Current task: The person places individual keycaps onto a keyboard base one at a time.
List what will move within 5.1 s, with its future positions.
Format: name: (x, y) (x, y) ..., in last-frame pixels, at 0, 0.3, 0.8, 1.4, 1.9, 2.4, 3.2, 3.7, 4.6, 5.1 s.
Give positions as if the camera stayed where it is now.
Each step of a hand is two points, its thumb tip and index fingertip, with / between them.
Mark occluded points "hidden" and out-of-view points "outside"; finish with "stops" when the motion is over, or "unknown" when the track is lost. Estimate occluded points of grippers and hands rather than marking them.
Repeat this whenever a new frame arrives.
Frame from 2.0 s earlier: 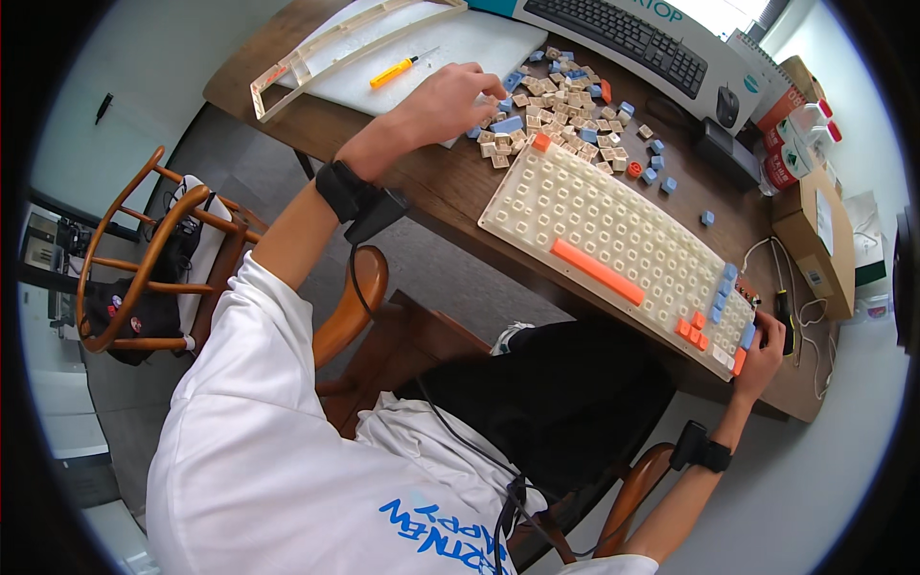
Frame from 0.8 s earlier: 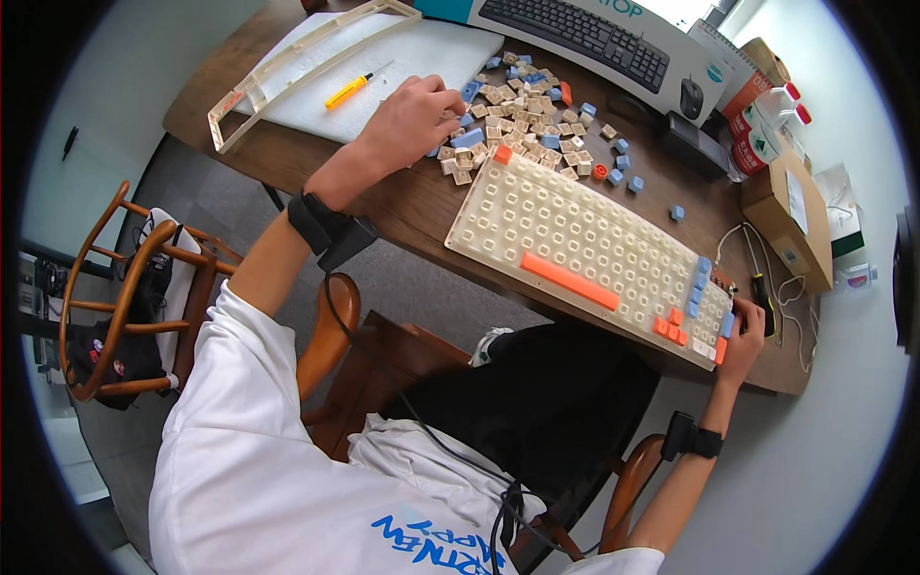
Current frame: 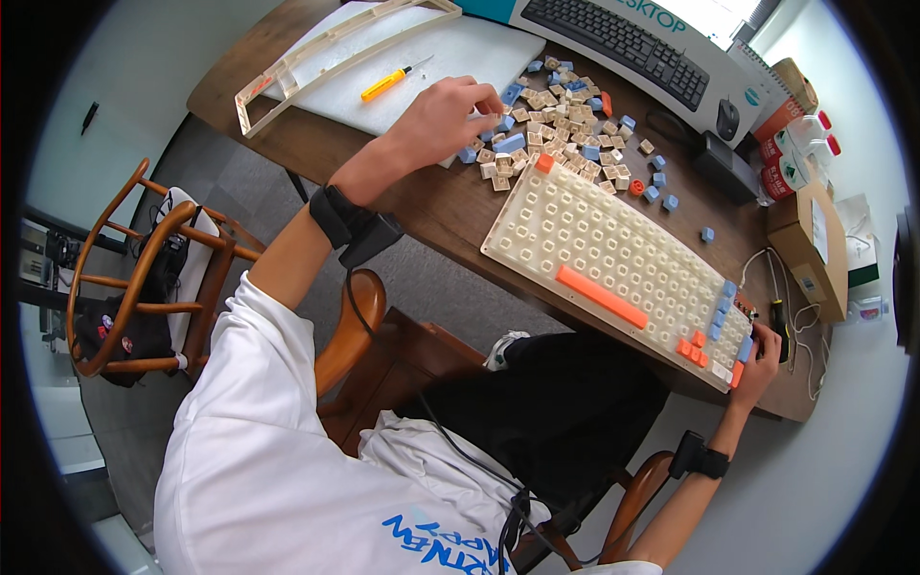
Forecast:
small blue keycap: hidden (486, 131) (486, 131) (486, 131) (486, 131) (486, 131) (486, 131) (486, 131) (488, 127) (512, 116)
left hand: (489, 118)/(493, 109) (471, 101)/(474, 97) (457, 100)/(463, 93) (459, 152)/(460, 142) (464, 149)/(461, 138) (468, 103)/(502, 109) (481, 113)/(503, 108) (484, 124)/(494, 114) (487, 132)/(494, 120) (503, 136)/(508, 126)

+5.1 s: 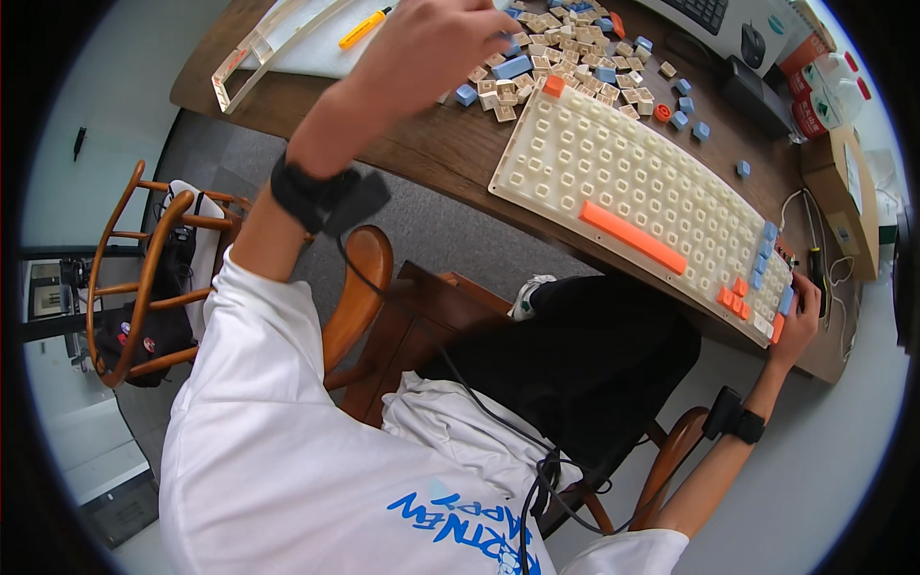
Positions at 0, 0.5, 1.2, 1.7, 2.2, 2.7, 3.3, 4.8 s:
small blue keycap: (507, 36) (550, 182) (549, 197) (544, 198) (543, 197) (543, 197) (546, 191) hidden
left hand: (500, 59)/(505, 49) (541, 187)/(561, 172) (520, 198)/(547, 181) (521, 196)/(540, 182) (516, 192)/(540, 179) (519, 192)/(539, 180) (534, 193)/(549, 178) (520, 197)/(550, 188)

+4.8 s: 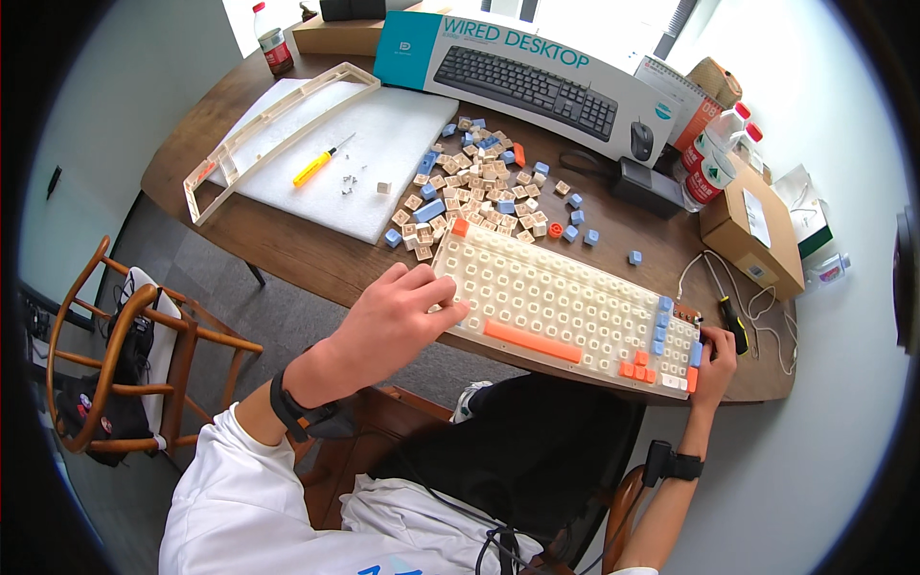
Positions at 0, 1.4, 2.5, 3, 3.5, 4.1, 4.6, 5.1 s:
wide blue keycap: (427, 162) (427, 162) (427, 162) (427, 162) (427, 162) (427, 157) (389, 141) (390, 149)
left hand: (440, 321)/(463, 311) (438, 318)/(454, 306) (415, 266)/(412, 279) (444, 215)/(454, 216) (423, 152)/(438, 141) (418, 166)/(426, 148) (388, 139)/(388, 126) (369, 138)/(383, 128)

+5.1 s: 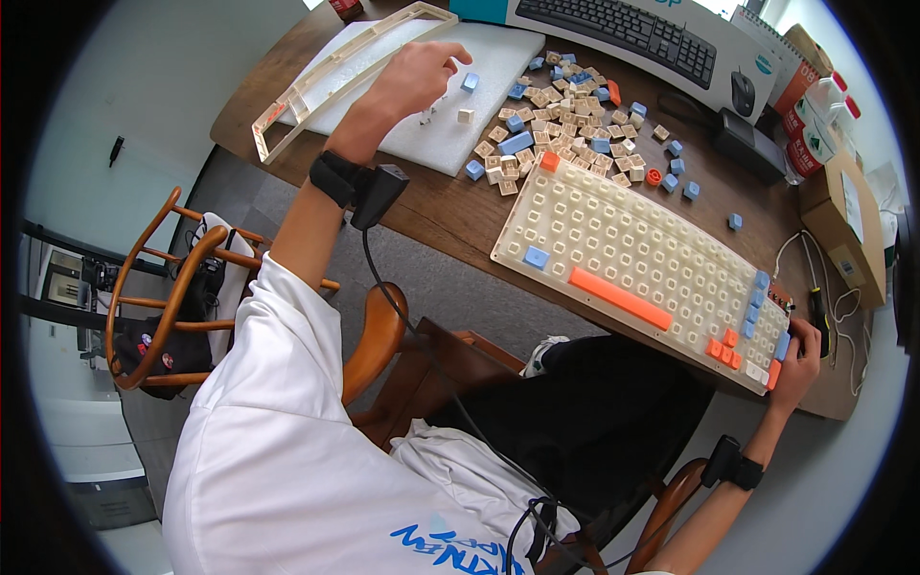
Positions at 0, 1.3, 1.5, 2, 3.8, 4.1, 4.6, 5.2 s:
left hand: (449, 71)/(464, 61) (488, 60)/(499, 52) (509, 74)/(515, 61) (517, 88)/(518, 81) (537, 68)/(551, 64) (536, 59)/(543, 50) (538, 64)/(545, 55) (574, 53)/(577, 56)

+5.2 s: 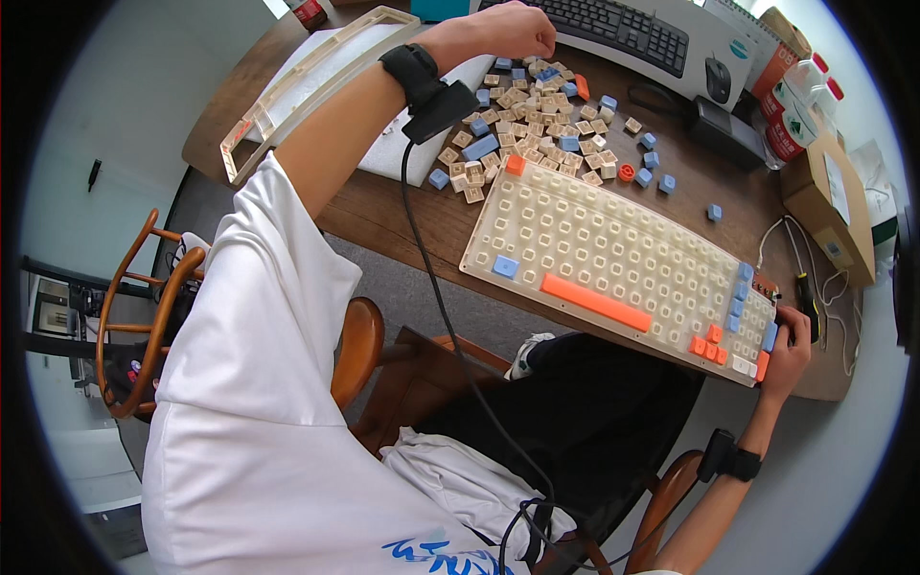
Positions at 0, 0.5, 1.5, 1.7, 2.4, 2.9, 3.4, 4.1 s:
long blue keycap: (548, 73) hidden hidden hidden (599, 74) (644, 100) (679, 156) (684, 157)
left hand: (541, 50)/(544, 53) (552, 73)/(542, 59) (550, 72)/(548, 63) (553, 65)/(551, 52) (593, 80)/(607, 65) (637, 108)/(639, 91) (668, 159)/(674, 143) (657, 395)/(685, 382)

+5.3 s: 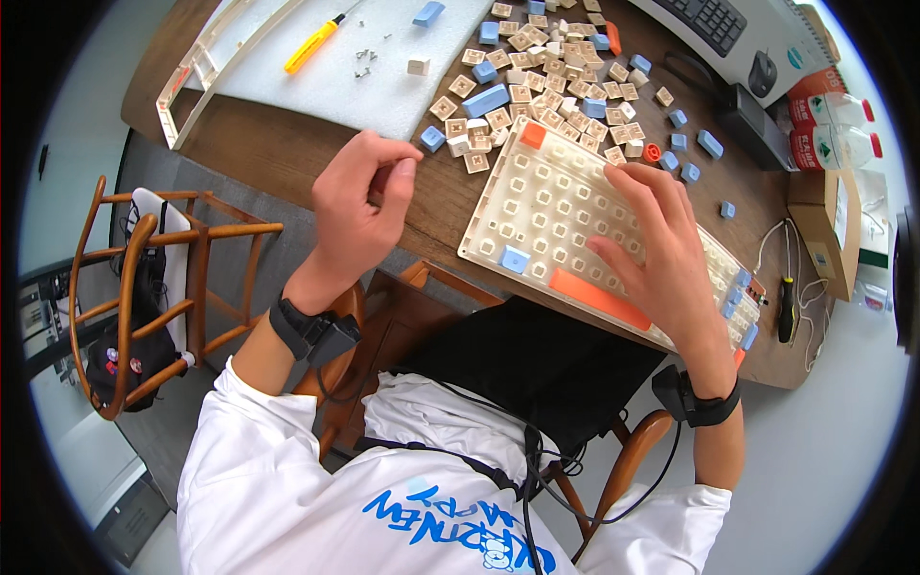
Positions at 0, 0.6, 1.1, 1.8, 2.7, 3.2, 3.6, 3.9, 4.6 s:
cream keyboard base: (611, 241) (626, 267) stops
cream keycap: (476, 161) (476, 161) (476, 161) (480, 160) (480, 193) stops
left hand: (405, 156)/(408, 157) (424, 157)/(425, 151) (425, 151)/(425, 140) (441, 160)/(454, 143) (443, 167)/(458, 144) (436, 162)/(453, 140) (427, 158)/(450, 134) stops
right hand: (597, 237)/(611, 179) (612, 263)/(631, 203) (546, 179)/(561, 137) (490, 175)/(486, 153) (491, 185)/(475, 173) (496, 113)/(490, 97) (490, 120)/(488, 112) (485, 136)/(487, 116) (518, 142)/(522, 124)

